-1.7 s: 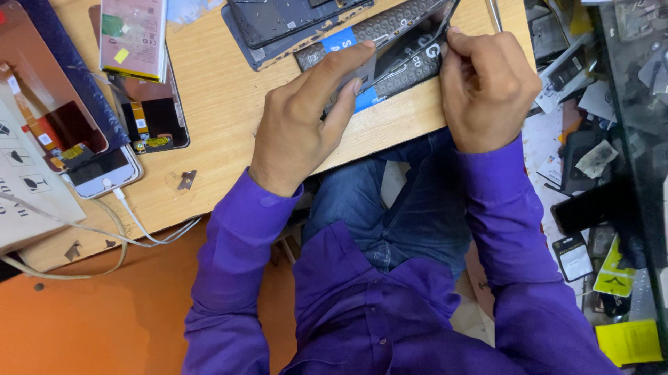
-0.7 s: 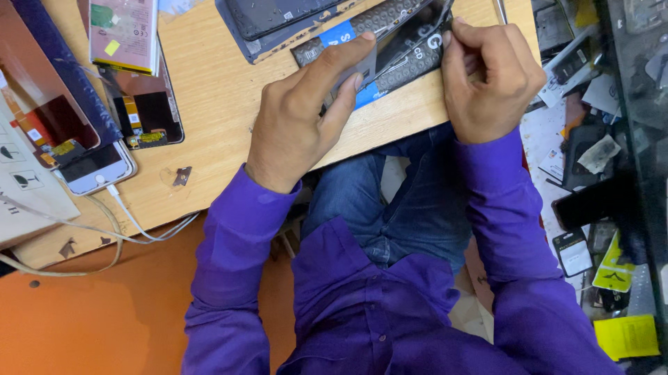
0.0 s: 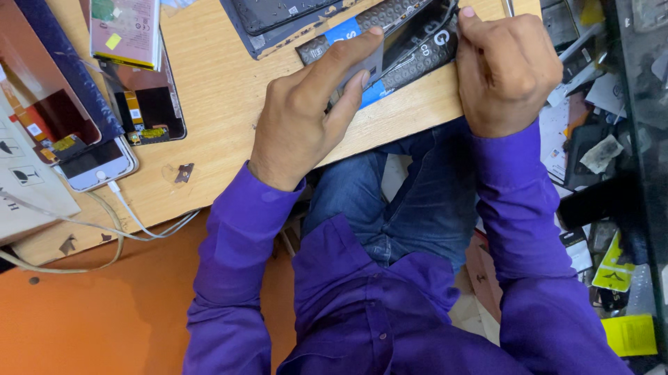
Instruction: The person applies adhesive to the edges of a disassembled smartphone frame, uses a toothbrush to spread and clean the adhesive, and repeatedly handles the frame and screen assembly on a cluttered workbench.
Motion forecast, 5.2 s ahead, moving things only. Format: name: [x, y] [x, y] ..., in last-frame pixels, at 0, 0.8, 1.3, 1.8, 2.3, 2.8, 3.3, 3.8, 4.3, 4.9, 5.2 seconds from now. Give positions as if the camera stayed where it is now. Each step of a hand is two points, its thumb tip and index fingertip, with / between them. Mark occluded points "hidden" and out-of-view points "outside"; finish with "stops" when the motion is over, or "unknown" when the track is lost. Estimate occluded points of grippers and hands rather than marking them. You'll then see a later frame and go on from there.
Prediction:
grey smartphone frame: [392, 40] [392, 40] [392, 41] [393, 43] [396, 45] [395, 46] [396, 49] [392, 55] stops
small metal blade: hidden hidden hidden hidden [450, 22] [450, 21] [436, 33] [425, 42] [410, 48] [406, 51] [405, 55]
left hand: [365, 77]/[369, 40] [365, 75]/[368, 39] [366, 77]/[369, 38] [366, 78]/[370, 38] [369, 81]/[376, 45] [369, 81]/[376, 46] [367, 82]/[374, 49] [351, 81]/[373, 45] stops
right hand: [466, 31]/[466, 26] [464, 35]/[464, 26] [461, 31]/[459, 28] [462, 27]/[465, 22] [454, 28]/[457, 27] [455, 28]/[458, 31] [447, 36]/[448, 35] [439, 42]/[442, 38] [427, 46]/[430, 39] [421, 59]/[425, 53] [420, 57]/[424, 53]

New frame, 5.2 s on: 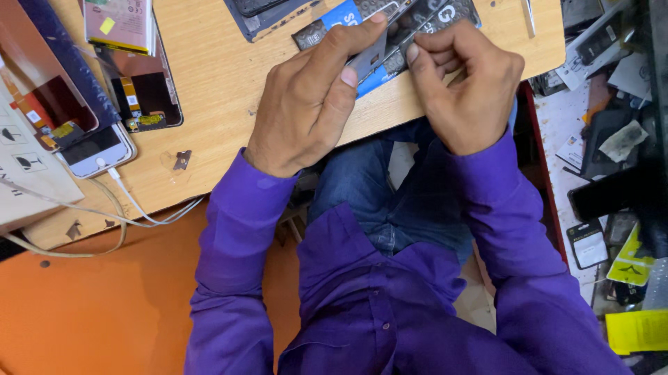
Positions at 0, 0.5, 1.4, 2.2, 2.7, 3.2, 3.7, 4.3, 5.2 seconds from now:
grey smartphone frame: [389, 36] [387, 38] [383, 34] [375, 38] [376, 39] [376, 39] [379, 41] [373, 43] [367, 48]
small metal blade: [408, 41] [407, 41] [379, 66] [368, 70] [376, 67] [371, 72] [364, 80] [370, 70] [359, 79]
left hand: [348, 69]/[369, 30] [346, 68]/[367, 30] [343, 63]/[364, 25] [343, 63]/[363, 22] [344, 65]/[362, 25] [341, 68]/[356, 24] [340, 66]/[358, 30] [341, 65]/[357, 28] [338, 71]/[345, 34]
right hand: [424, 42]/[428, 37] [421, 46]/[425, 41] [392, 63]/[399, 61] [381, 76]/[386, 76] [383, 73]/[390, 72] [383, 74]/[388, 74] [372, 76]/[380, 74] [375, 79]/[380, 78] [360, 93]/[366, 95]

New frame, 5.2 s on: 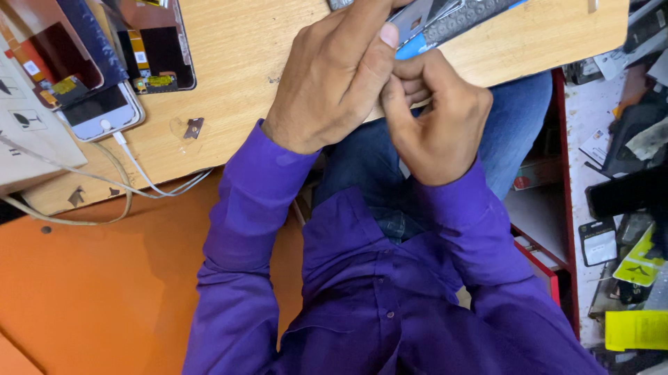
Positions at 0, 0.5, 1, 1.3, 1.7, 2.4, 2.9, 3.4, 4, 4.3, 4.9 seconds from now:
grey smartphone frame: [422, 10] [421, 11] [425, 11] [431, 9] [432, 8] outside stops
small metal blade: [401, 49] [394, 55] hidden hidden hidden outside hidden hidden hidden [463, 6] outside
left hand: [385, 36]/outside [378, 37]/outside [381, 33]/outside [378, 34]/outside [381, 34]/outside [406, 32]/outside [410, 32]/outside [406, 35]/outside [408, 36]/outside [416, 35]/outside [406, 33]/outside
right hand: [400, 65]/[406, 67] [394, 69]/[402, 69] [390, 68]/[399, 72] [389, 70]/[394, 72] [391, 71]/[392, 72] outside outside outside outside [488, 0]/[496, 2] [460, 23]/[466, 27]

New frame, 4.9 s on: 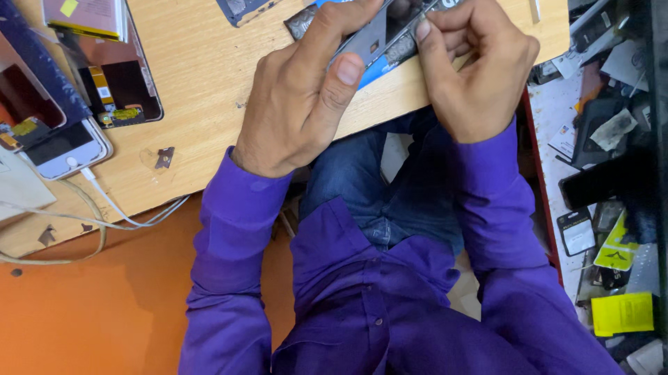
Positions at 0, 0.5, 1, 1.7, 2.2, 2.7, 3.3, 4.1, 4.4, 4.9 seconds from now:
grey smartphone frame: [386, 26] [393, 26] [391, 22] [389, 26] [370, 49] [380, 40] [396, 53] [386, 54] [389, 51] [385, 60]
pink toothbrush: hidden hidden hidden hidden hidden hidden [523, 71] [500, 68] [401, 130] [369, 153]
small metal blade: [419, 19] [385, 60] [419, 15] outside hidden hidden hidden hidden hidden hidden
left hand: [351, 63]/[370, 7] [355, 55]/[373, 8] [352, 51]/[370, 6] [361, 65]/outside [354, 57]/outside [346, 57]/[349, 1] [352, 53]/[362, 9] [344, 65]/[349, 20] [344, 65]/[350, 16] [348, 63]/[346, 29]
right hand: [414, 42]/[420, 45] [388, 61]/[397, 64] [373, 74]/[383, 77] outside unknown

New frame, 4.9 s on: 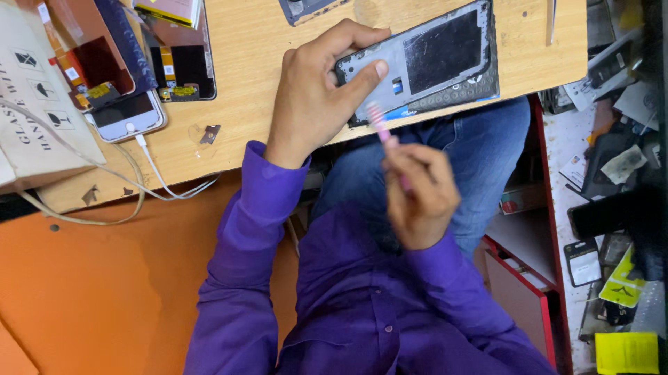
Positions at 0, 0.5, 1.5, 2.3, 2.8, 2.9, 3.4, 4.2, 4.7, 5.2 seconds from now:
pink toothbrush: [391, 148] [413, 130] [446, 122] [488, 104] [492, 104] [515, 95] [523, 93] [499, 108] [564, 104] [514, 103]
left hand: [381, 63]/[382, 33] [378, 65]/[374, 41] [388, 62]/[391, 33] [384, 59]/[388, 31] [388, 59]/[392, 28] [387, 61]/[391, 30] [382, 63]/[386, 33] [382, 62]/[387, 31] [384, 63]/[389, 33] [392, 58]/[400, 29]
right hand: [394, 154]/[399, 141] [392, 155]/[398, 139] [439, 135]/[451, 120] [475, 126]/[487, 108] [487, 120]/[499, 104] [496, 115]/[510, 98] [506, 115]/[517, 100] [496, 125]/[504, 103] [550, 105]/[571, 79] [518, 110]/[517, 101]

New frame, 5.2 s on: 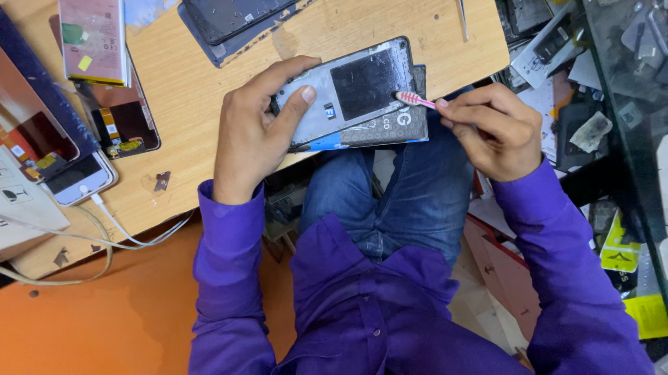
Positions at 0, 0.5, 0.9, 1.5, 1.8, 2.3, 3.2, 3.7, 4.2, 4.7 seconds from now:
grey smartphone frame: [342, 92] [341, 91] [338, 88] [342, 87] [343, 91] [341, 93] [342, 92] [345, 94] [339, 92] [330, 51]
pink toothbrush: [444, 106] [446, 93] [446, 89] [444, 94] [448, 123] [405, 133] [407, 136] [331, 170] [495, 12] [413, 2]
left hand: [310, 89]/[313, 62] [311, 90]/[312, 63] [310, 88]/[311, 59] [308, 90]/[308, 62] [311, 90]/[312, 60] [311, 93]/[310, 63] [309, 96]/[305, 69] [311, 94]/[307, 67] [312, 94]/[306, 59] [321, 116]/[298, 94]
right hand: [450, 112]/[444, 105] [456, 107]/[447, 99] [455, 102]/[448, 96] [446, 103]/[443, 98] [443, 126]/[447, 118] [410, 147]/[407, 134] [392, 150]/[393, 136] [344, 178]/[337, 165] [486, 27]/outside [366, 115]/[369, 63]

